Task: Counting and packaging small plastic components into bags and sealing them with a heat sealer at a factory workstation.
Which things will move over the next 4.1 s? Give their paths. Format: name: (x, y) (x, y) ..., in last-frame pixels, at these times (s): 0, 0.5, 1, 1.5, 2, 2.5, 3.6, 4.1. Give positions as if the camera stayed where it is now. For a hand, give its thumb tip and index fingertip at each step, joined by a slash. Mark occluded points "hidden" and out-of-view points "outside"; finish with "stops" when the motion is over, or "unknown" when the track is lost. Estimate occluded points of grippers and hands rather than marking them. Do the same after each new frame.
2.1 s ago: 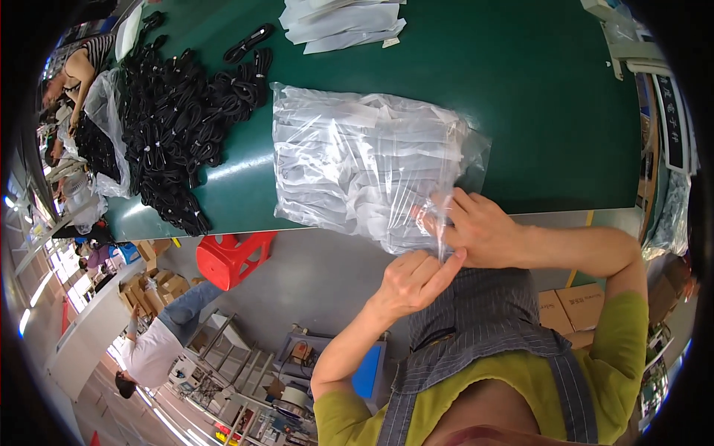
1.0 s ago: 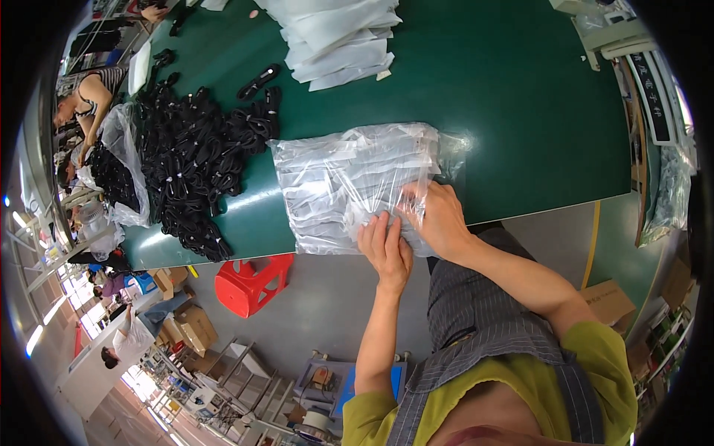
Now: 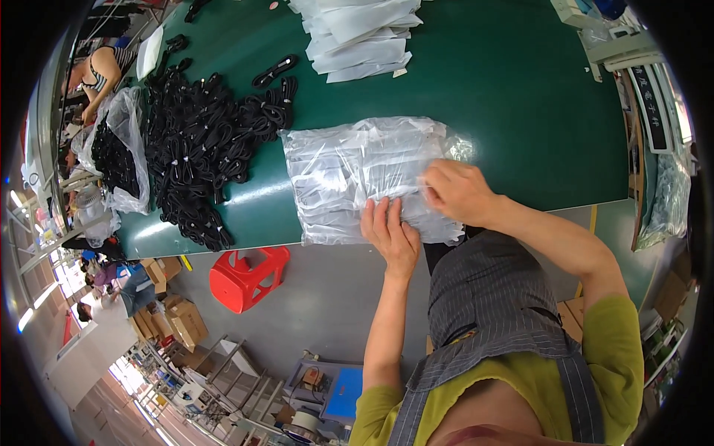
clear bag of sleeved cables: (368, 181) (371, 178) (362, 182) (360, 185) (345, 190) (364, 192) hidden hidden
left hand: (404, 218)/(397, 198) (434, 250)/(440, 243) (444, 244)/(455, 250) (426, 242)/(445, 239) (425, 261)/(440, 268) (361, 266)/(372, 247) (684, 253)/(679, 265) unknown
right hand: (428, 190)/(427, 182) (472, 225)/(467, 203) (435, 224)/(431, 217) (434, 228)/(428, 232) (423, 203)/(416, 214) (400, 299)/(406, 300) unknown

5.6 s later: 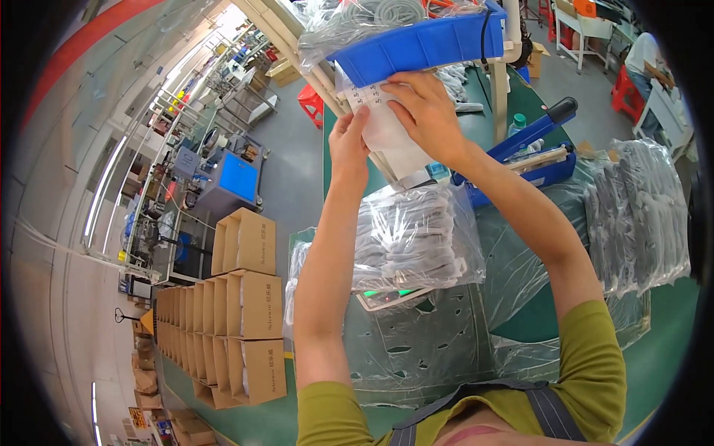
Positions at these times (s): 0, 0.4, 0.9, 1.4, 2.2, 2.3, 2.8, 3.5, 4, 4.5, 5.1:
clear bag of sleeved cables: (413, 237) (413, 237) (413, 237) (399, 250) (402, 244) (406, 242) (406, 242) (459, 289) (567, 279) (550, 253) (524, 222)
left hand: (363, 108)/(365, 107) (379, 104)/(380, 93) (352, 137)/(362, 132) (317, 262)/(321, 255) (340, 265)/(335, 252) (314, 269)/(309, 257) (253, 299)/(253, 290) (400, 170)/(413, 162) (503, 250)/(519, 263) (481, 203)/(514, 225) (486, 148)/(488, 145)
right hand: (395, 104)/(387, 88) (391, 103)/(387, 89) (408, 137)/(412, 132) (418, 201)/(424, 184) (473, 256)/(470, 278) (511, 249)/(503, 268) (481, 248)/(473, 264) (417, 209)/(421, 229) (599, 306)/(599, 298) (600, 218)/(594, 239) (539, 150)/(538, 164)

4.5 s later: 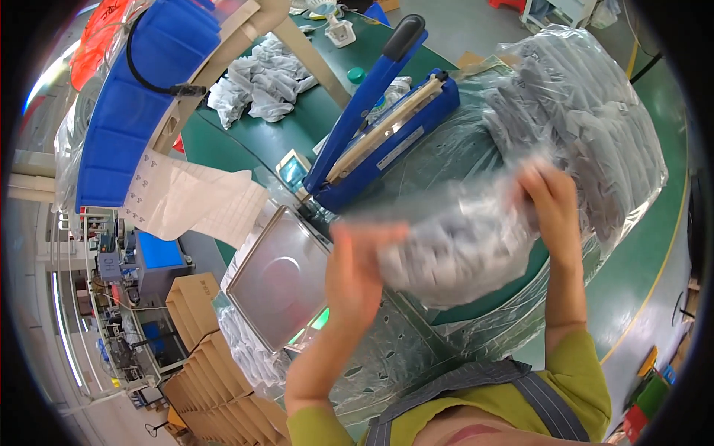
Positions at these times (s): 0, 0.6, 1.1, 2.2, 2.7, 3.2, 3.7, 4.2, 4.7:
clear bag of sleeved cables: (457, 245) (424, 186) (422, 190) (426, 185) (463, 213) (350, 383) stops
clear bag of sleeved cables: (250, 351) (250, 351) (250, 351) (250, 351) (250, 351) (250, 351) (250, 351) (256, 349) (250, 405)
blue heat sealer: (379, 128) (379, 128) (379, 128) (368, 142) (377, 135) stops
left hand: (334, 227)/(391, 233) (339, 126)/(342, 119) (346, 141)/(352, 140) (414, 200)/(383, 191) (438, 249)/(411, 227) (331, 387)/(327, 370) (269, 376)/(277, 369) (249, 385)/(257, 384) (256, 445)/(265, 440)
right hand: (520, 168)/(520, 196) (407, 95)/(415, 111) (405, 98)/(418, 107) (422, 63)/(425, 53) (524, 178)/(509, 182) (374, 374)/(379, 362) (321, 406)/(323, 399) (283, 404)/(291, 405) (248, 414)/(256, 422)

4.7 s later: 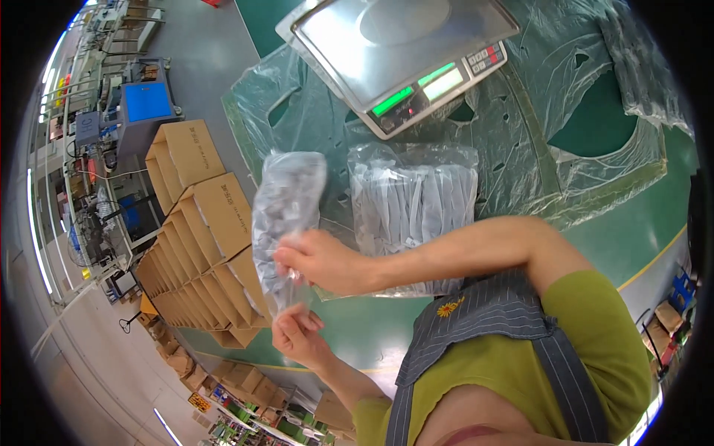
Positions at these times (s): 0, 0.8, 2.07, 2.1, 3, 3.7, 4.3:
clear bag of sleeved cables: (413, 214) (413, 214) (413, 214) (413, 214) (419, 209) (478, 224) (591, 91)
clear bag of sleeved cables: (286, 223) (404, 11) (425, 15) stops
left hand: (268, 321)/(283, 308) (312, 42)/(300, 45) unknown
right hand: (270, 250)/(279, 269) outside unknown

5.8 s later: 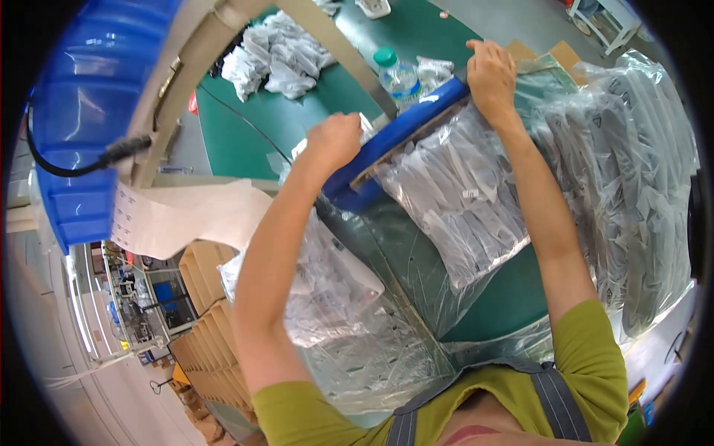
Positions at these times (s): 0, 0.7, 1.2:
clear bag of sleeved cables: (457, 195) (477, 185) (469, 289)
blue heat sealer: (402, 136) (415, 123) (416, 131)
left hand: (365, 135)/(360, 131) (440, 182)/(422, 168) (440, 286)/(429, 268)
right hand: (472, 53)/(472, 41) (492, 53)/(501, 41) (507, 278)/(520, 258)

